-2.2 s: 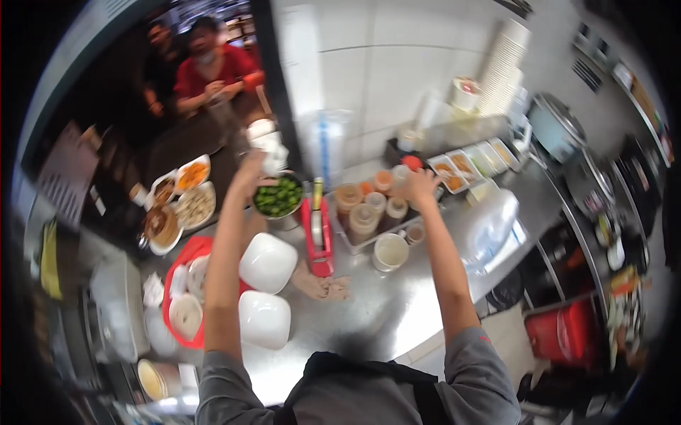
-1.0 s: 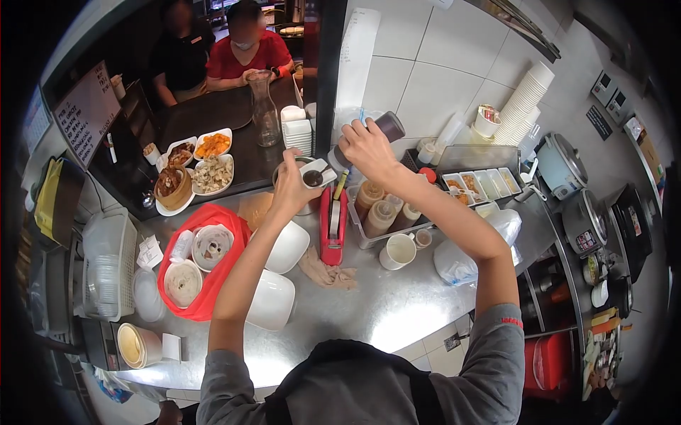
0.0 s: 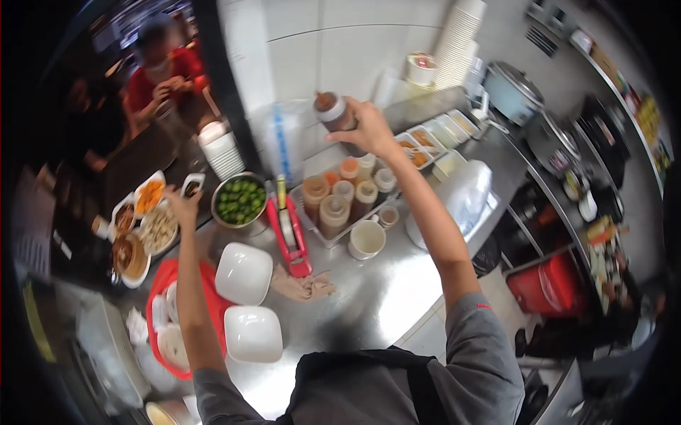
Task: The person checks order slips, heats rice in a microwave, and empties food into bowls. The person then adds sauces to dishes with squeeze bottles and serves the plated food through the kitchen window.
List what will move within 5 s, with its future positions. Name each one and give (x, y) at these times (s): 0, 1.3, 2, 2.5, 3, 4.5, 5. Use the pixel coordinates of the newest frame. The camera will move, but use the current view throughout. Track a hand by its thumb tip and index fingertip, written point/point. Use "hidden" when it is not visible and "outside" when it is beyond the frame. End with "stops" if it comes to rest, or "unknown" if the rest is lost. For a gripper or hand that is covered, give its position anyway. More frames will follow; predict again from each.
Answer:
small white sauce dish with scallions and brown sauce: hidden (210, 161) (399, 124) (412, 111) (421, 115) (354, 302) (341, 306)
squeeze bottle of dark sauce: (342, 122) (365, 162) stops
half-full squeeze bottle of brown sauce: hidden hidden hidden hidden hidden (380, 115) (398, 82)
left hand: (200, 193)/(173, 186) (201, 159)/(206, 160) (408, 125)/(384, 120) (420, 124)/(394, 101) (431, 126)/(414, 99) (372, 312)/(342, 307) (362, 316)/(327, 304)
right hand: (330, 137)/(339, 111) (390, 119)/(398, 120) (437, 147)/(435, 145) (441, 134)/(439, 134) (426, 111)/(419, 110) (384, 120)/(379, 114) (410, 78)/(410, 65)

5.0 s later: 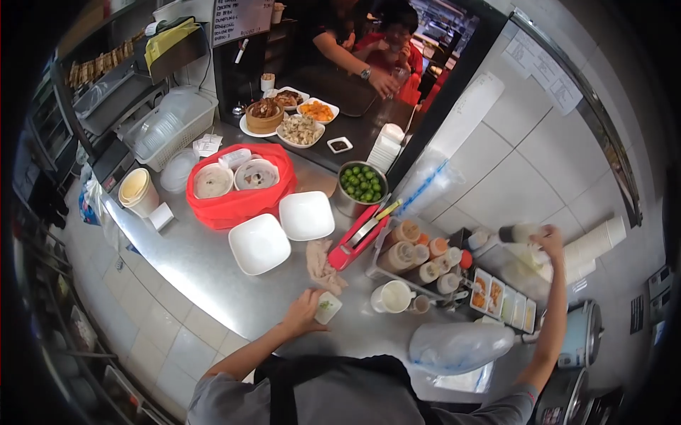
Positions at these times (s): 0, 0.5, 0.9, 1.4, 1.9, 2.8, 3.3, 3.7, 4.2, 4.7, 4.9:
small white sauce dish with scallions and brown sauce: (326, 308) (325, 311) (325, 311) (325, 311) (339, 307) (346, 304) (345, 303) (343, 302) (339, 301) (317, 271) (317, 231)
half-full squeeze bottle of brown sauce: (524, 234) (495, 411) outside (377, 366) (380, 352) (399, 330) (400, 327) (399, 327) (389, 332) (356, 318) (353, 317)
left hand: (327, 328)/(324, 293) (307, 325)/(333, 294) (306, 327)/(329, 293) (312, 328)/(331, 292) (326, 322)/(347, 279) (332, 318)/(362, 275) (331, 316)/(359, 272) (329, 316)/(357, 271) (325, 315)/(353, 270) (302, 288)/(328, 232) (305, 248)/(327, 190)
right hand: (532, 238)/(541, 231) (544, 424)/(572, 403) outside/(438, 419) (401, 369)/(417, 376) (365, 343)/(393, 347) (376, 323)/(380, 312) (375, 319)/(380, 312) (375, 319)/(378, 309) (374, 323)/(376, 311) (339, 319)/(364, 307) (335, 318)/(367, 307)

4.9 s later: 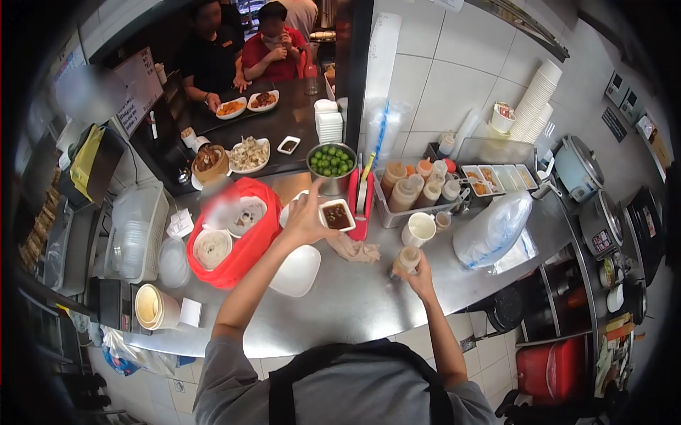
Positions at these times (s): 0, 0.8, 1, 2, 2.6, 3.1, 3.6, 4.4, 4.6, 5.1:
small white sauce dish with scallions and brown sauce: (336, 216) (299, 119) (299, 119) (301, 129) stops
half-full squeeze bottle of brown sauce: (405, 262) (403, 251) (401, 247) (432, 229) (482, 107) (458, 139) hidden hidden hidden hidden
left hand: (337, 235)/(322, 179) (306, 128)/(287, 102) (305, 126)/(287, 105) (299, 106)/(300, 91) (170, 263)/(165, 248) (265, 400)/(258, 392) (306, 286)/(286, 278) (298, 349)/(288, 340) (187, 407)/(178, 404) outside
right hand: (394, 273)/(409, 248) (400, 266)/(408, 236) (401, 263)/(406, 233) (433, 246)/(440, 208) (479, 103)/(490, 82) (457, 137)/(455, 115) (459, 146)/(455, 135) (364, 256)/(353, 250) (355, 266)/(352, 260) (347, 262)/(342, 251)

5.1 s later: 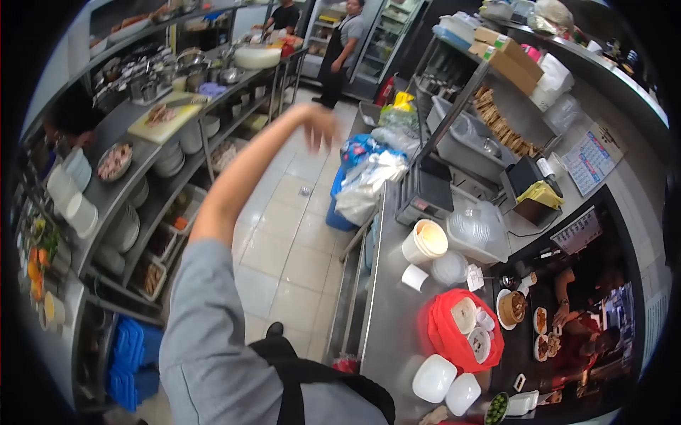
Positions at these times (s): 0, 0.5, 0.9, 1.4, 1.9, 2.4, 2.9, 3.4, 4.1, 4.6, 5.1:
white paper order slip: (414, 277) (414, 277) (414, 277) (414, 277) (414, 277) (414, 277) (422, 314) (418, 308) (379, 267) (351, 235) (396, 269)
curled white paper order slip: hidden hidden hidden hidden hidden hidden hidden hidden (553, 170) (547, 168) (594, 232)
left hand: (333, 144)/(339, 136) (246, 319)/(236, 319) (235, 287)/(228, 284) (252, 260)/(243, 262) (289, 286)/(292, 284) (427, 333)/(436, 330) (434, 307)/(436, 307) (428, 298)/(433, 296) (371, 272)/(390, 261) (341, 234)/(355, 229) (391, 267)/(402, 267)
right hand: (428, 423)/(438, 420) (367, 304)/(380, 286) (293, 296)/(299, 289) (294, 318)/(299, 324) (325, 324)/(339, 312) (440, 387)/(462, 388) (443, 348)/(451, 343) (426, 320)/(430, 315) (453, 276)/(459, 266) (538, 174)/(543, 175) (596, 239)/(597, 233)

